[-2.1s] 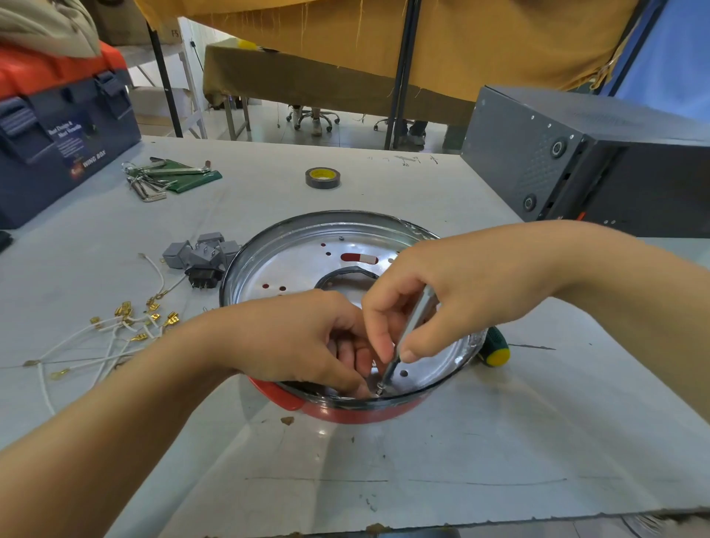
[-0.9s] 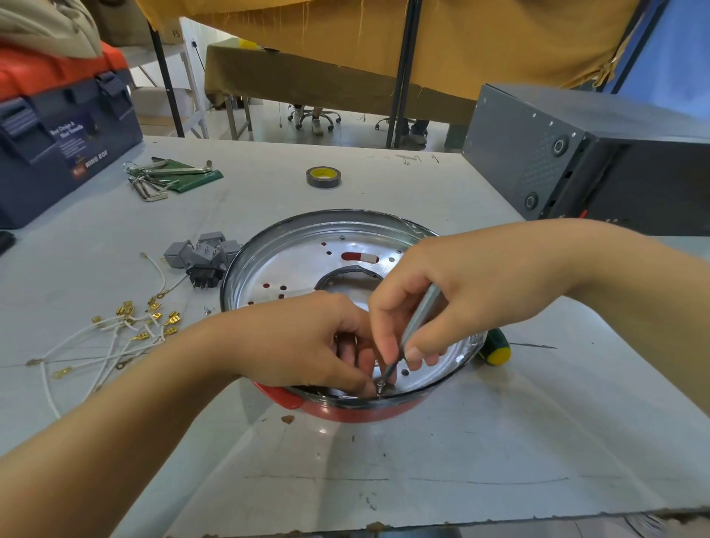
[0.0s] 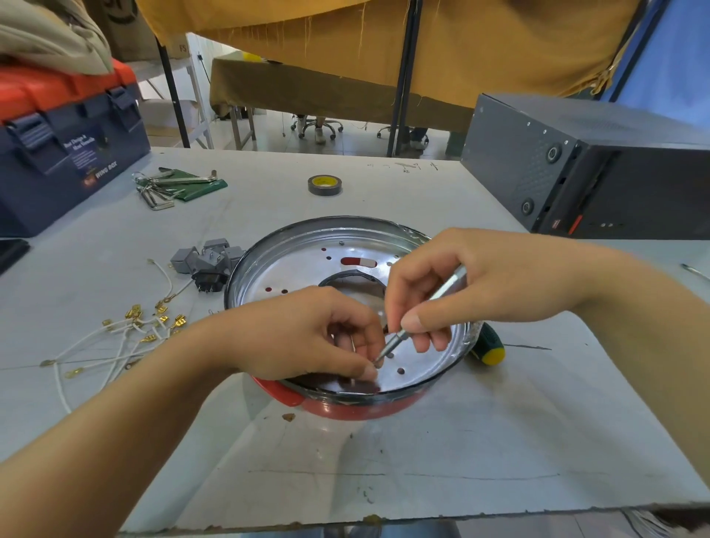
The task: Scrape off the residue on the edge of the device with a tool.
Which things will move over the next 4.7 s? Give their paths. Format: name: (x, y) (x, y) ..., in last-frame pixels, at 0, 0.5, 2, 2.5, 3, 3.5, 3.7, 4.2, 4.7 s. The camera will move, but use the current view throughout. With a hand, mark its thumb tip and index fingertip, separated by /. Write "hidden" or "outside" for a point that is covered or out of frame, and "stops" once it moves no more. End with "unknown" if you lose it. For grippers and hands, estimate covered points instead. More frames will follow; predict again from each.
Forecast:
round metal cooker base with red housing: (353, 311) (353, 311) (353, 311) (353, 311) (353, 311) (353, 311) (336, 313) (350, 339) (338, 362)
slim silver precision screwdriver: (420, 314) (422, 284) (404, 287) (403, 285) (402, 286) (391, 288) (379, 288) (405, 272) (376, 308)
small silver screw: (374, 365) hidden hidden hidden (209, 314) (209, 314) hidden hidden hidden
left hand: (382, 373)/(379, 369) (278, 261)/(290, 245) (231, 303)/(225, 304) (237, 305)/(228, 305) (196, 302)/(209, 302) (194, 288)/(203, 283) (240, 269)/(226, 269) (257, 255)/(267, 243) (256, 271)/(249, 250)
right hand: (396, 320)/(399, 332) (402, 274)/(397, 286) (387, 286)/(372, 288) (387, 287)/(372, 284) (386, 286)/(370, 283) (371, 280)/(358, 287) (361, 280)/(345, 287) (399, 281)/(371, 281) (357, 309)/(346, 321)

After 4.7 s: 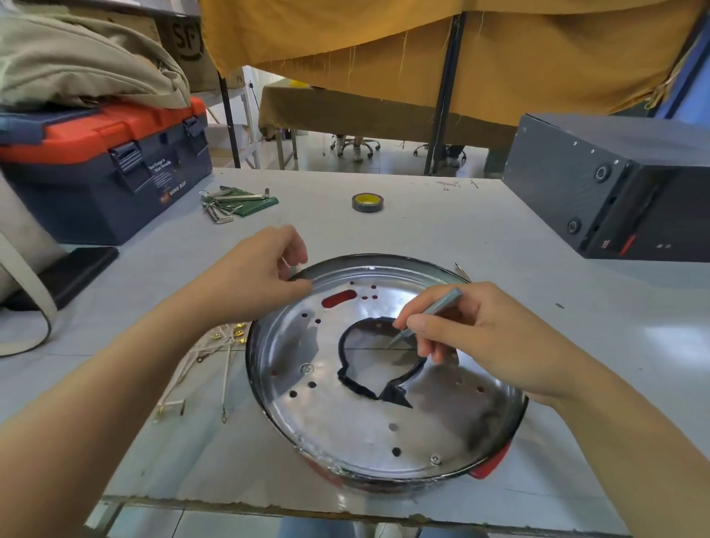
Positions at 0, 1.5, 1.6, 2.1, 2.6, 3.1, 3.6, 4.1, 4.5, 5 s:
round metal cooker base with red housing: (385, 368) (412, 338) (411, 339) (411, 339) (409, 340) (408, 339) (410, 338) (407, 340) (400, 338) (403, 335)
slim silver precision screwdriver: (425, 317) (412, 343) (415, 346) (414, 349) (397, 351) (396, 350) (402, 349) (395, 360) (395, 356) (406, 355)
left hand: (312, 280)/(307, 261) (373, 393)/(398, 350) (374, 393)/(396, 350) (374, 394)/(399, 349) (376, 400)/(400, 358) (377, 403)/(403, 364) (376, 401)/(408, 358) (374, 402)/(405, 361) (371, 407)/(400, 362) (375, 402)/(394, 363)
right hand: (407, 318)/(397, 328) (394, 342)/(401, 359) (398, 342)/(403, 360) (396, 350)/(405, 364) (371, 358)/(393, 367) (375, 360)/(392, 372) (384, 369)/(388, 369) (358, 358)/(410, 370) (372, 357)/(417, 370) (375, 363)/(406, 366)

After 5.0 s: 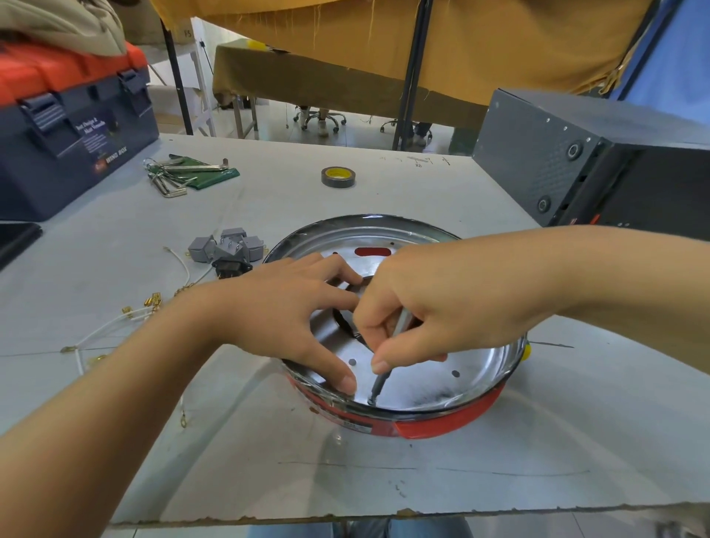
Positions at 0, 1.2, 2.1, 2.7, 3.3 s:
left hand: (360, 396)/(379, 352) (358, 402)/(377, 334) (366, 405)/(382, 353) stops
right hand: (360, 353)/(394, 356) (352, 345)/(341, 350) (358, 366)/(356, 350) (351, 355)/(351, 352) (347, 362)/(361, 350)

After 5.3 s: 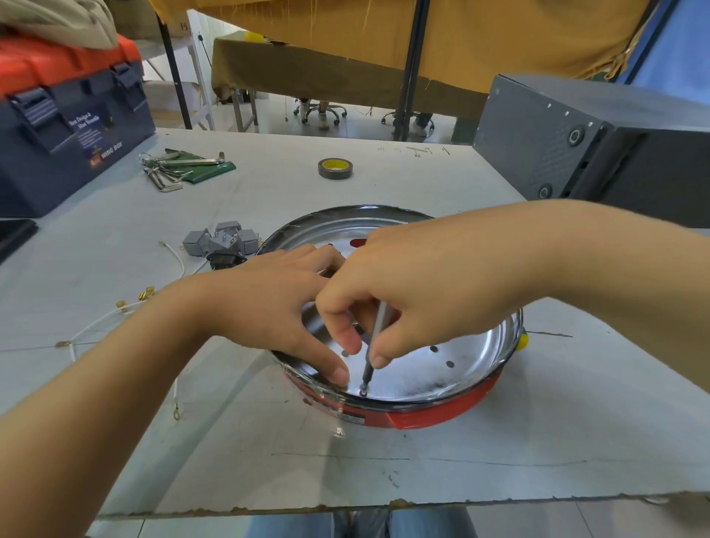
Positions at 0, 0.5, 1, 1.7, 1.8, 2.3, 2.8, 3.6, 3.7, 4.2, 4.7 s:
slim silver precision screwdriver: hidden hidden (378, 330) (383, 338) (386, 336) (398, 335) (404, 335) (385, 330) (386, 331) (388, 332) (389, 322)
left hand: (350, 373)/(350, 313) (349, 378)/(348, 321) (357, 402)/(373, 347) (356, 401)/(376, 347) (354, 393)/(379, 344) (365, 342)/(375, 303) (360, 380)/(374, 372) (370, 392)/(372, 375) (369, 388)/(372, 372) (362, 386)/(370, 377) (373, 386)/(382, 379)

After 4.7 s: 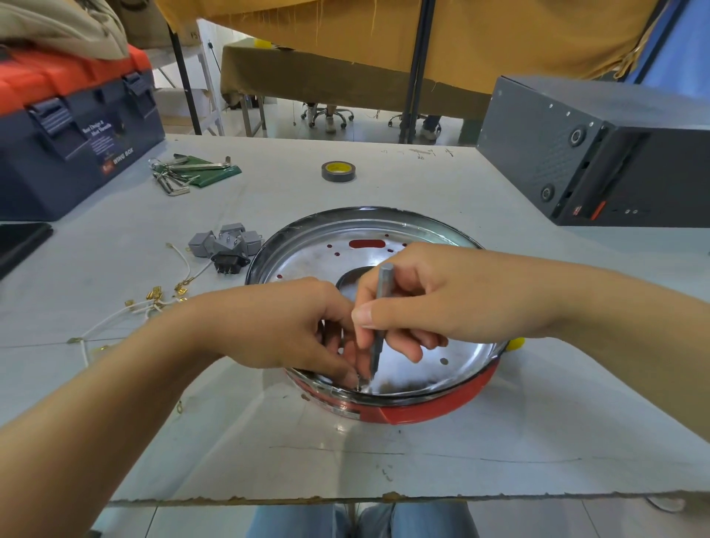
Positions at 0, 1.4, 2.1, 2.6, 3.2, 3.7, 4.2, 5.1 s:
round metal cooker base with red housing: (378, 313) (380, 309) (381, 311) (390, 315) (390, 311) (410, 322) (390, 295) (407, 307)
slim silver precision screwdriver: (380, 318) (397, 307) (401, 301) (396, 312) (432, 300) (436, 327) (383, 297) (398, 294)
left hand: (367, 381)/(374, 374) (222, 296)/(228, 298) (217, 298)/(225, 296) (297, 303)/(282, 322) (284, 258)/(303, 258) (318, 251)/(317, 251) (298, 280)/(283, 232) (362, 333)/(387, 299)
right hand: (346, 316)/(368, 351) (362, 342)/(367, 335) (371, 337)/(361, 327) (360, 344)/(362, 325) (391, 363)/(391, 315) (443, 462)/(400, 341) (325, 377)/(351, 299) (374, 285)/(374, 314)

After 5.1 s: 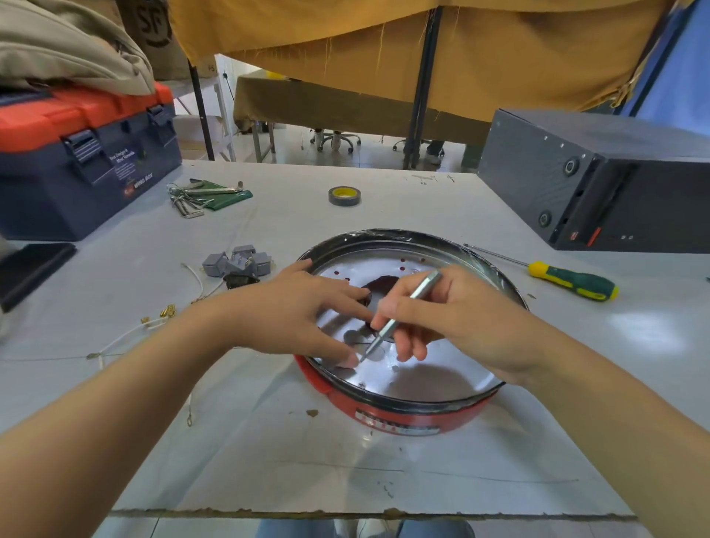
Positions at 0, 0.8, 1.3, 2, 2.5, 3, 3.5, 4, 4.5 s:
slim silver precision screwdriver: (399, 315) (388, 338) (363, 336) (364, 336) (361, 332) (370, 336) (366, 346) stops
left hand: (365, 352)/(389, 320) (363, 361)/(392, 329) (361, 366)/(380, 349) (361, 366)/(374, 350) (363, 359)/(385, 340) (362, 364)/(392, 344) unknown
right hand: (377, 306)/(377, 333) (363, 328)/(372, 353) (333, 336)/(361, 353) (341, 332)/(353, 364) (341, 329)/(353, 356) (347, 332)/(375, 322) (338, 340)/(386, 357) (346, 341)/(386, 367) (336, 344)/(368, 354)

